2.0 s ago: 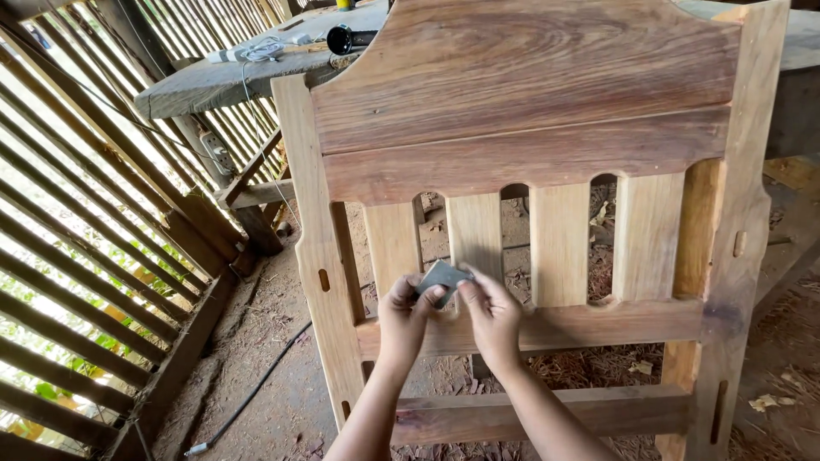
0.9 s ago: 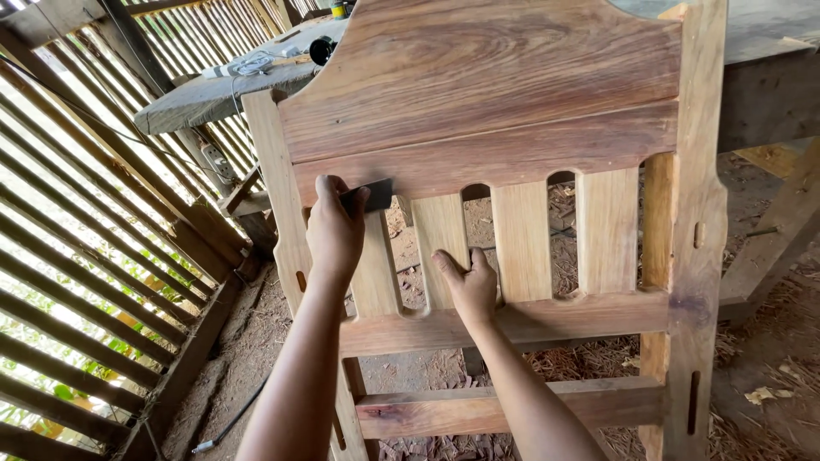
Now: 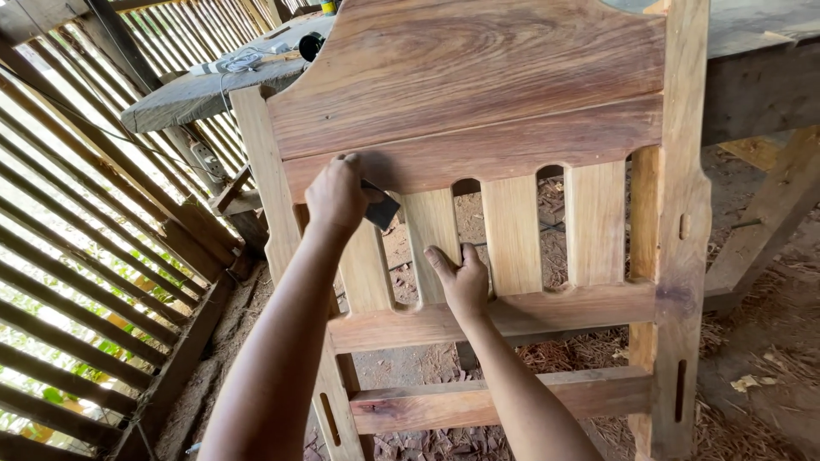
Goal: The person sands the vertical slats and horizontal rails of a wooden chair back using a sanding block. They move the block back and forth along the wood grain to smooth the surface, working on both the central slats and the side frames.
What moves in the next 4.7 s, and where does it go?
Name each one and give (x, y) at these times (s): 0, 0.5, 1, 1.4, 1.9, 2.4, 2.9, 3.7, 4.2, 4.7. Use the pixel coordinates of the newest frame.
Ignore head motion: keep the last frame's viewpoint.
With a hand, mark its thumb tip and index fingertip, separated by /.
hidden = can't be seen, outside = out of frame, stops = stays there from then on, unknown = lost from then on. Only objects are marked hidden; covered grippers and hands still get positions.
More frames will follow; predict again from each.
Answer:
dark gray sanding block: (379, 206) (384, 200) (376, 205) (383, 203) (384, 205) (387, 205) (385, 208) (381, 203) (385, 206) (392, 225)
left hand: (375, 195)/(362, 178) (373, 178)/(366, 179) (369, 199)/(348, 179) (376, 190)/(365, 172) (378, 200)/(367, 180) (385, 193)/(374, 177) (386, 187)/(385, 170) (378, 192)/(363, 181) (383, 201)/(372, 191) (394, 237)/(379, 231)

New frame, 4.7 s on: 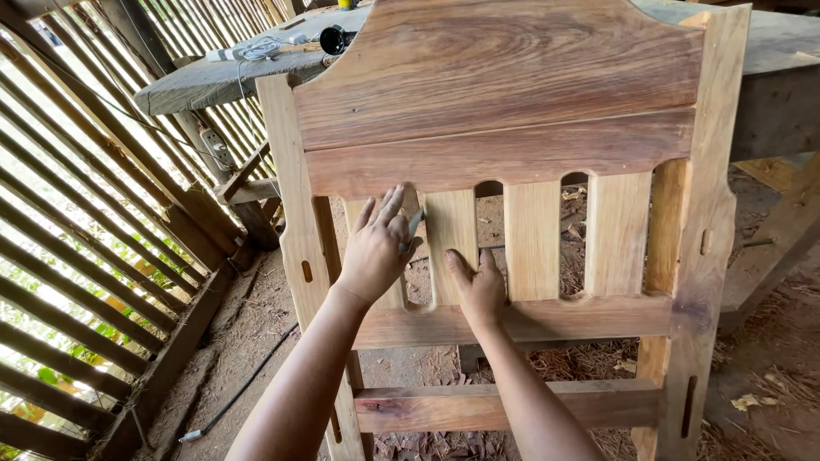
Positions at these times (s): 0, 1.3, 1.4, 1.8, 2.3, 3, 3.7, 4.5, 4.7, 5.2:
dark gray sanding block: (414, 225) (415, 198) (384, 196) (329, 216) (330, 247) (331, 291) (333, 193) (311, 184) (323, 185) (326, 184)
left hand: (415, 238)/(401, 231) (414, 214)/(403, 190) (380, 213)/(377, 193) (314, 213)/(306, 215) (327, 194)/(333, 179) (327, 298)/(316, 313) (299, 323)/(282, 312) (312, 321)/(311, 315) stops
right hand: (449, 258)/(468, 265) (451, 255)/(469, 263) (451, 256)/(467, 263) (451, 258)/(467, 267) (452, 257)/(467, 266) (388, 290)/(409, 263) (325, 209)/(327, 178) (303, 196)/(311, 173) (310, 200)/(318, 178) (316, 203)/(320, 182)

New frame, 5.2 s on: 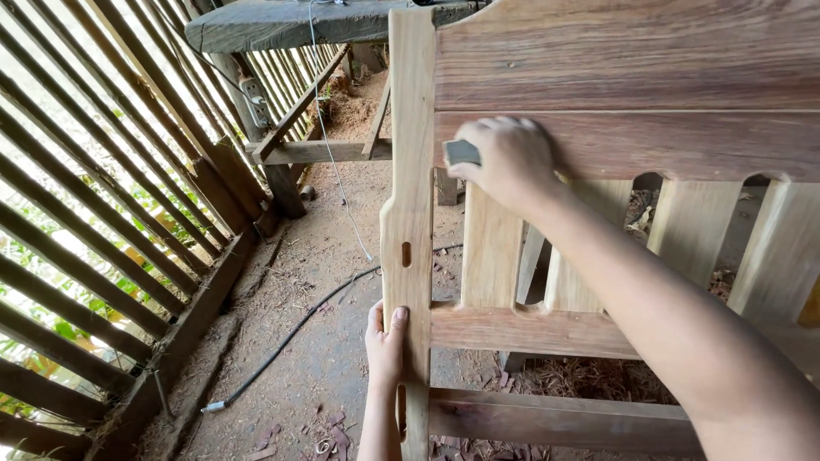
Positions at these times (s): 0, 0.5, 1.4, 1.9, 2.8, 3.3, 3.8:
dark gray sanding block: (461, 154) (466, 156) (473, 158) (446, 164) (449, 165) (533, 166) (640, 167)
left hand: (401, 310)/(393, 300) (402, 308)/(394, 300) (402, 308)/(392, 300) (401, 309)/(391, 301) (401, 309)/(393, 302) (401, 310)/(392, 302) (522, 231)/(475, 200)
right hand: (445, 176)/(454, 152) (449, 174)/(466, 153) (461, 175)/(481, 163) (448, 166)/(473, 155) (452, 179)/(470, 173) (441, 164)/(457, 170) (604, 170)/(639, 164)

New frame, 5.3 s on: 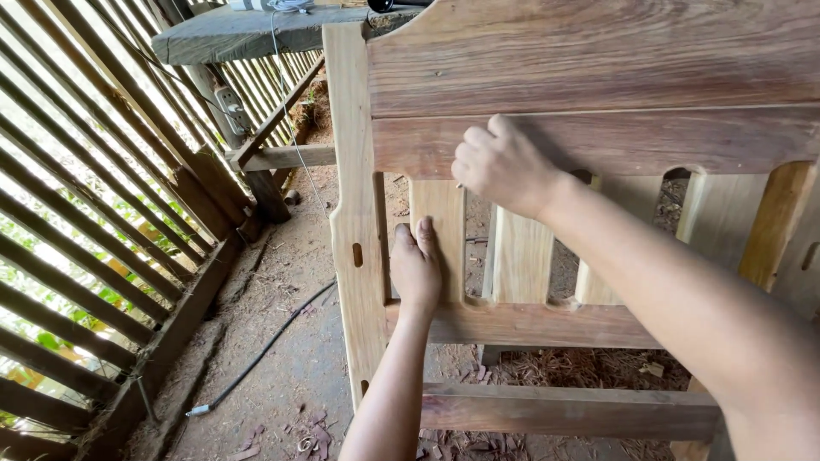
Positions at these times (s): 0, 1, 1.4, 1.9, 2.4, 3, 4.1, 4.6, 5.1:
dark gray sanding block: hidden (521, 167) hidden hidden hidden hidden (493, 172) (513, 152) (484, 162)
left hand: (424, 221)/(420, 239) (527, 302)/(517, 248) (522, 311)/(503, 259) (525, 309)/(504, 258) (525, 306)/(503, 263) (548, 400)/(526, 338) (457, 192)/(415, 158) (427, 243)/(422, 261) (427, 244)/(421, 260)
right hand: (469, 156)/(481, 163) (505, 171)/(518, 157) (453, 185)/(465, 192) (445, 172)/(463, 182) (444, 221)/(463, 242) (458, 211)/(471, 234) (490, 171)/(497, 156) (505, 164)/(521, 159) (482, 172)/(495, 161)

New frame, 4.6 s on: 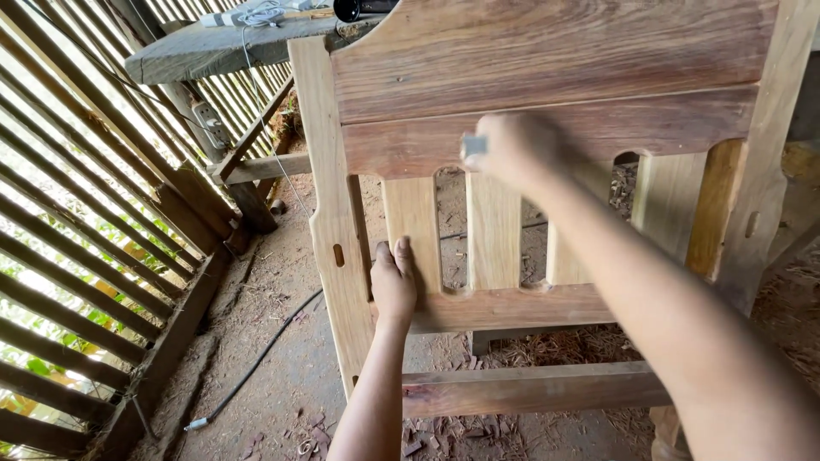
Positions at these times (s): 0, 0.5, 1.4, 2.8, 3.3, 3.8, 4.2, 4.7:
dark gray sanding block: (474, 146) (448, 158) (536, 154) (556, 157) (604, 172) (561, 206) (554, 221) (601, 241)
right hand: (468, 158)/(482, 152) (447, 167)/(459, 156) (531, 158)/(547, 148) (547, 161)/(565, 165) (583, 161)/(600, 166) (543, 174)/(545, 196) (559, 185)/(550, 203) (614, 216)/(590, 219)

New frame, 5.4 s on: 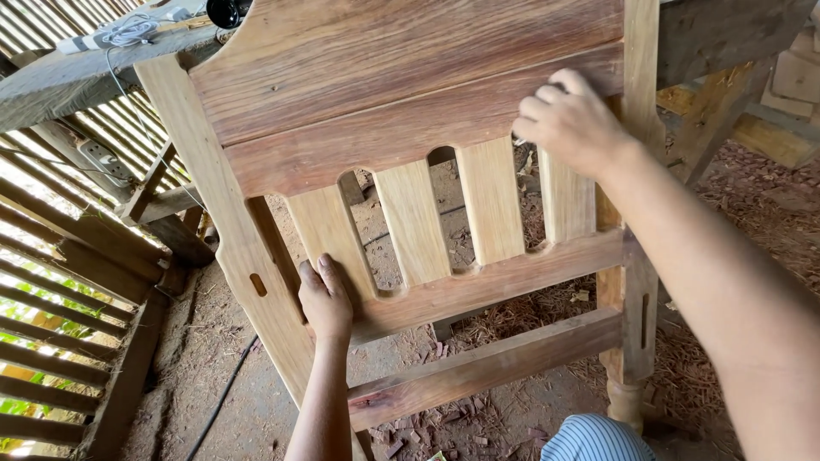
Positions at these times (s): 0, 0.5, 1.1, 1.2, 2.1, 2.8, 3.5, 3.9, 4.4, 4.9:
dark gray sanding block: hidden hidden (522, 118) (541, 107) (623, 108) (626, 122) (606, 137) (606, 105) (608, 98) (606, 105)
right hand: (524, 116)/(525, 123) (516, 118)/(526, 119) (519, 119)/(530, 111) (529, 120)/(544, 107) (628, 93)/(628, 100) (628, 105)/(633, 114) (607, 134)/(605, 135) (595, 112)/(580, 114) (601, 97)/(591, 103) (597, 109)/(585, 125)

